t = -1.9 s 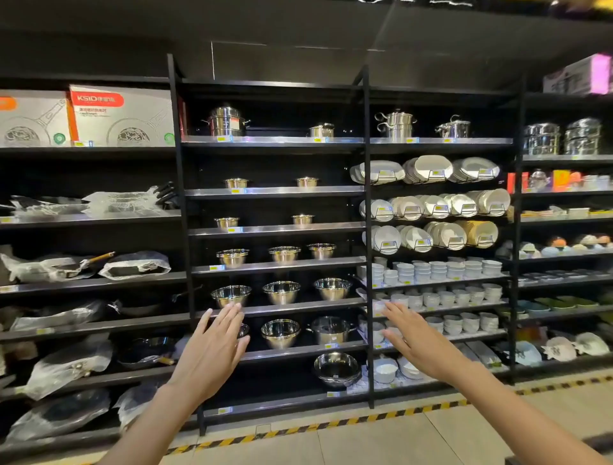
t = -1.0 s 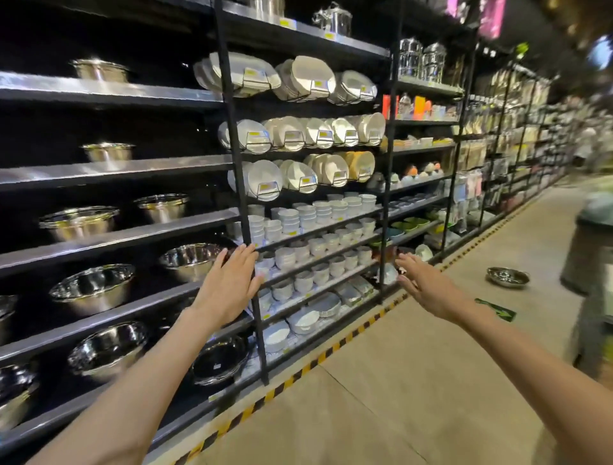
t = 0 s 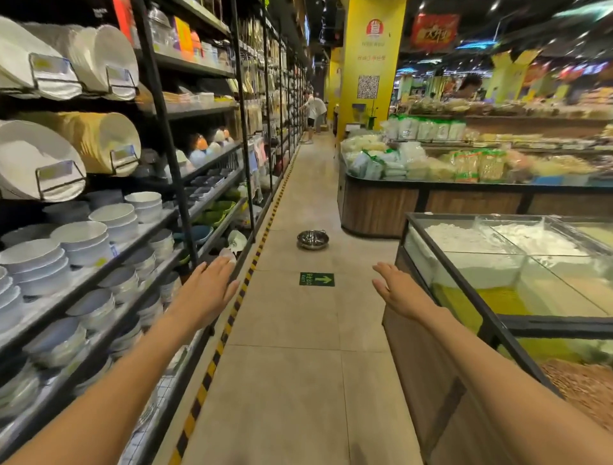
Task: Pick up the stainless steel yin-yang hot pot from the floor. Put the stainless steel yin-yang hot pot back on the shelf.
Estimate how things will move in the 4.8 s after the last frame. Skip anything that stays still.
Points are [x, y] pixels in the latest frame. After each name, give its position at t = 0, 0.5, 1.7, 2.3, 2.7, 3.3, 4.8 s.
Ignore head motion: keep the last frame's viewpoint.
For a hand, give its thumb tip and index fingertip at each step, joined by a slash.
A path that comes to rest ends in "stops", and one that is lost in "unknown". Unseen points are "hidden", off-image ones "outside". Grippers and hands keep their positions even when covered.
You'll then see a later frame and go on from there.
stainless steel yin-yang hot pot: [312, 240] [312, 240] [312, 240] [312, 240] [312, 240] [311, 239] [292, 162]
left hand: [240, 279]/[235, 259] [257, 207]/[256, 203] [290, 166]/[289, 165] [296, 200]/[295, 198] [299, 236]/[297, 233] [302, 233]/[297, 235] [278, 166]/[272, 162]
right hand: [374, 282]/[375, 269] [339, 218]/[342, 215] [331, 172]/[333, 172] [326, 205]/[328, 205] [323, 237]/[326, 236] [324, 241]/[327, 237] [305, 159]/[305, 155]

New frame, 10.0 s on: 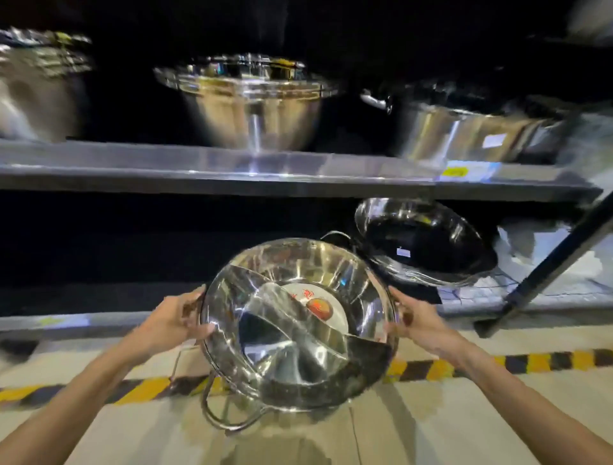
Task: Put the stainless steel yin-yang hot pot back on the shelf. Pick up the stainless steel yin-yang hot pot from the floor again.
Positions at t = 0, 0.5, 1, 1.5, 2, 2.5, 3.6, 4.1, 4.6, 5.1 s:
stainless steel yin-yang hot pot: [299, 324] [282, 286] [271, 258] [273, 255] stops
left hand: [217, 330]/[218, 290] [211, 289]/[204, 253] [213, 260]/[208, 236] [218, 256]/[214, 236] [225, 247]/[214, 231] [20, 279]/[21, 267] unknown
right hand: [379, 330]/[383, 292] [353, 302]/[366, 260] [332, 267]/[337, 251] [329, 266]/[341, 244] [333, 259]/[346, 243] [222, 236]/[224, 243] unknown

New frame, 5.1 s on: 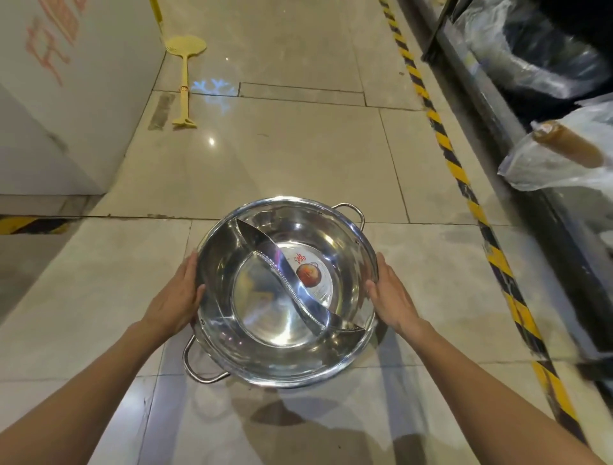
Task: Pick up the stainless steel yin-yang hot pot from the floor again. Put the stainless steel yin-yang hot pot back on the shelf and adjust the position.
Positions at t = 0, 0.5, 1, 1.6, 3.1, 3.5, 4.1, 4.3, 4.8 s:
stainless steel yin-yang hot pot: [284, 291] [283, 291] [394, 207] hidden outside outside outside outside outside
left hand: [208, 282]/[197, 245] [207, 289]/[204, 256] [204, 144]/[231, 99] unknown
right hand: [368, 279]/[380, 250] [367, 285]/[372, 253] [586, 259]/[582, 204] unknown

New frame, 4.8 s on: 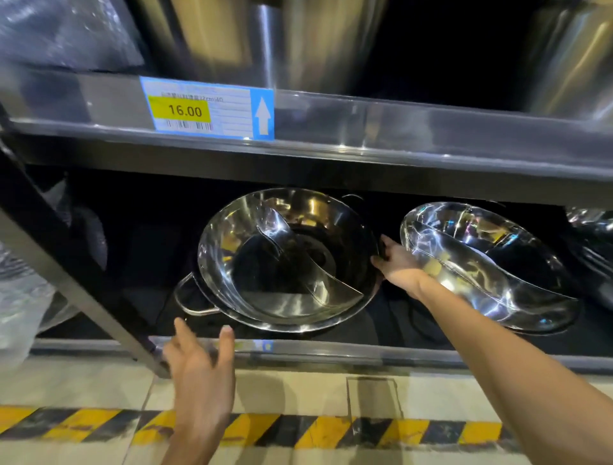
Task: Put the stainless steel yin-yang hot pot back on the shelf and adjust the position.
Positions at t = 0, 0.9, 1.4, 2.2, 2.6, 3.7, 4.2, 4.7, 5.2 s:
stainless steel yin-yang hot pot: [290, 260] [282, 249] [279, 248] [262, 248] stops
left hand: [224, 328]/[179, 318] [200, 266]/[190, 236] [199, 266]/[184, 239] [202, 260]/[188, 236] [490, 336]/[435, 308] [446, 293]/[396, 267] [431, 276]/[395, 240] [438, 290]/[408, 251] [438, 287]/[404, 246]
right hand: [371, 257]/[379, 234] [354, 278]/[363, 250] [345, 279]/[363, 248] [389, 272]/[391, 269] [600, 328]/outside [568, 306]/[584, 289] [549, 299]/[557, 272] [555, 312]/[565, 271] [549, 302]/[562, 267]

